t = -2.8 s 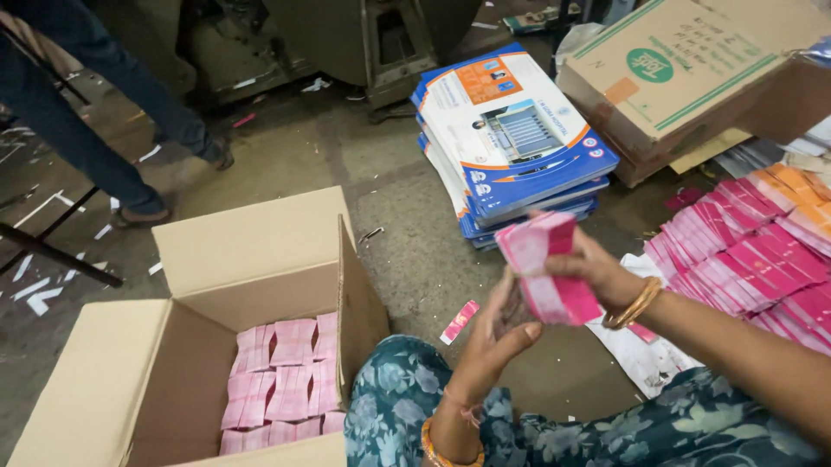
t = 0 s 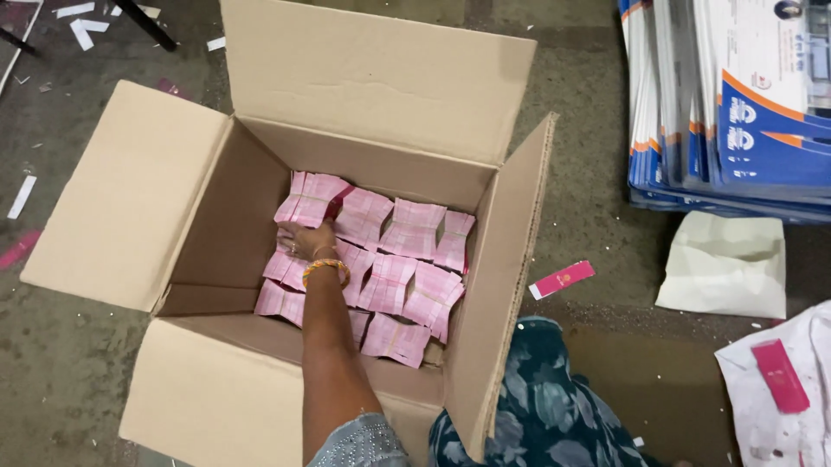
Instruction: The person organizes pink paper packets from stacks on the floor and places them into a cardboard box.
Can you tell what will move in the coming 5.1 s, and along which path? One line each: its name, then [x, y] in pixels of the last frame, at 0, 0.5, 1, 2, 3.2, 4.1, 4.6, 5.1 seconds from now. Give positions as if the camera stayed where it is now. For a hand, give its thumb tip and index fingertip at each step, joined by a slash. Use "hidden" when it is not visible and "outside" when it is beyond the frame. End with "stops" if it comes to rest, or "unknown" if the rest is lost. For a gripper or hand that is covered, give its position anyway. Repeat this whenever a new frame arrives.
bundle of pink paper packets: hidden [772, 354] [772, 354] [737, 358] outside outside outside [830, 465]
left hand: [333, 214]/[274, 225] [441, 252]/[416, 199] [569, 382]/[610, 302] [722, 407]/[722, 410] [742, 411]/[733, 409] [745, 404]/[736, 403] [736, 399]/[730, 399] [742, 398]/[731, 398]

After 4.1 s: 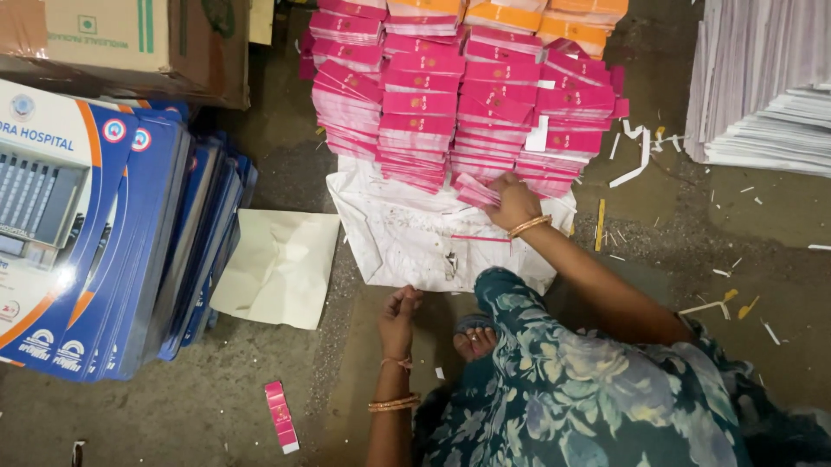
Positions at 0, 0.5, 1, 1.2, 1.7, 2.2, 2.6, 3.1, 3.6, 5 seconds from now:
bundle of pink paper packets: [476, 192] [482, 188] [470, 213] [446, 265] [414, 293] [421, 287] [421, 285] [393, 289] stops
left hand: [410, 292]/[413, 289] [408, 295]/[411, 291] [404, 295]/[408, 295] [394, 287]/[405, 286] [387, 302]/[387, 294] [424, 304]/[399, 286] [413, 308]/[402, 291] [377, 315]/[368, 295] stops
right hand: [486, 208]/[490, 189] [485, 204]/[497, 187] [478, 228]/[485, 213] [466, 280]/[458, 257] [421, 298]/[402, 286] [432, 290]/[401, 266] [434, 287]/[403, 272] [446, 127]/[450, 136] [429, 115]/[455, 128] [417, 117]/[425, 130]

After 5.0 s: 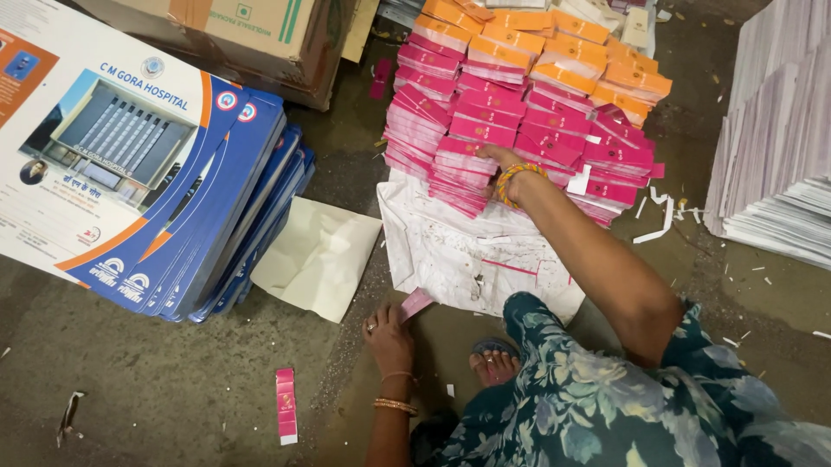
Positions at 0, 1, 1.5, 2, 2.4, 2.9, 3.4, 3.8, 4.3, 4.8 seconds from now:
bundle of pink paper packets: [414, 304] [409, 301] [425, 300] [424, 292] [426, 293] [423, 301] [398, 318] [395, 322] stops
cream paper bag: [318, 257] [318, 257] [318, 257] [318, 257] [318, 257] [318, 257] [315, 253] [346, 256] stops
left hand: [396, 322]/[394, 304] [424, 339]/[416, 313] [444, 332]/[391, 284] [442, 318]/[401, 274] [446, 325]/[398, 278] [432, 329]/[400, 294] [410, 345]/[375, 319] [407, 350]/[370, 320] stops
right hand: [477, 149]/[479, 163] [429, 303]/[406, 266] [432, 313]/[424, 260] [421, 315]/[421, 265] [427, 302]/[430, 253] [422, 301]/[415, 265] [325, 241]/[306, 244] [367, 258]/[358, 254] [365, 264]/[360, 259] [358, 257]/[358, 252]

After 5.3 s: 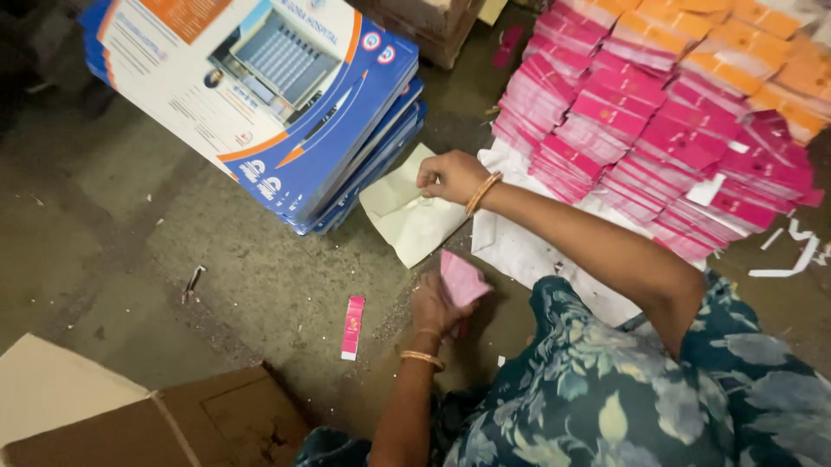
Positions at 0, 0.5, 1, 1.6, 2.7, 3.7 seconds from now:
bundle of pink paper packets: [461, 279] [418, 216] [435, 248] [552, 256] [507, 226] [379, 220]
thin rubber band: [422, 192] [443, 165] [473, 182] [519, 110] [528, 179] [484, 189]
left hand: [472, 313]/[439, 275] [388, 250]/[419, 181] [414, 311]/[421, 196] [574, 314]/[534, 213] [534, 240]/[489, 196] [410, 222]/[386, 219]
right hand: [425, 195]/[423, 185] [445, 160]/[448, 141] [492, 147]/[492, 159] [543, 83]/[524, 90] [570, 176]/[571, 200] [495, 226]/[453, 135]

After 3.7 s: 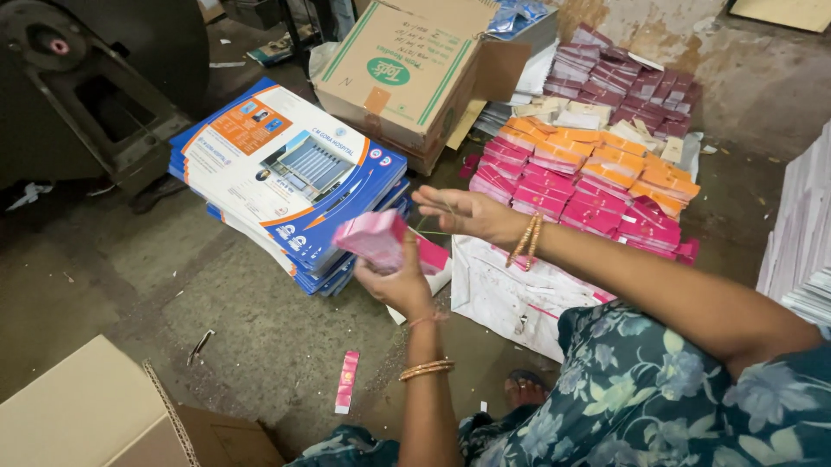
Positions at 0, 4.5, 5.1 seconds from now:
bundle of pink paper packets: [377, 241] outside hidden
left hand: [397, 235]/[380, 248] outside outside
right hand: [444, 222]/[422, 189] [388, 282]/[368, 276] [474, 268]/[466, 249]

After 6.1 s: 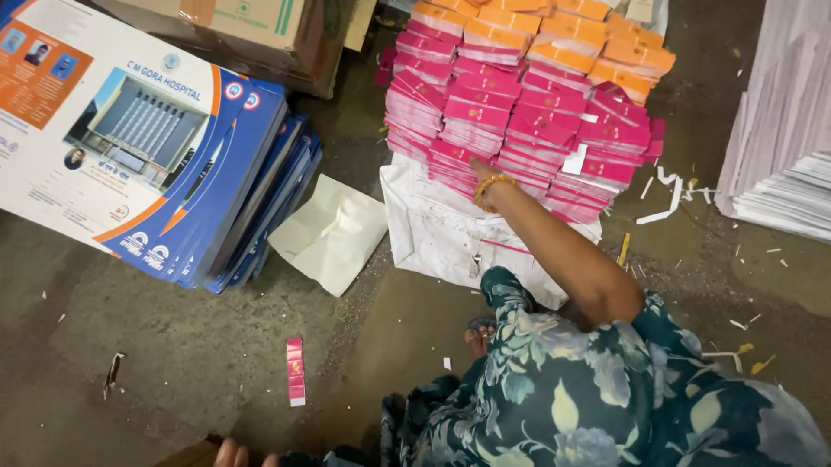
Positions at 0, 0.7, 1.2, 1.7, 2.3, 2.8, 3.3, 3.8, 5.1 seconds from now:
stack of pink paper packets: [457, 166] [457, 171] [458, 174] [432, 207] [386, 290] [390, 295] [380, 290] [395, 297] [392, 293]
right hand: [470, 157]/[484, 179] [471, 162]/[482, 187] [461, 168]/[464, 181] [454, 200]/[447, 203] [423, 307]/[414, 285] [442, 311]/[406, 282] [399, 286]/[386, 255] [411, 280]/[397, 279] [411, 279]/[407, 275]

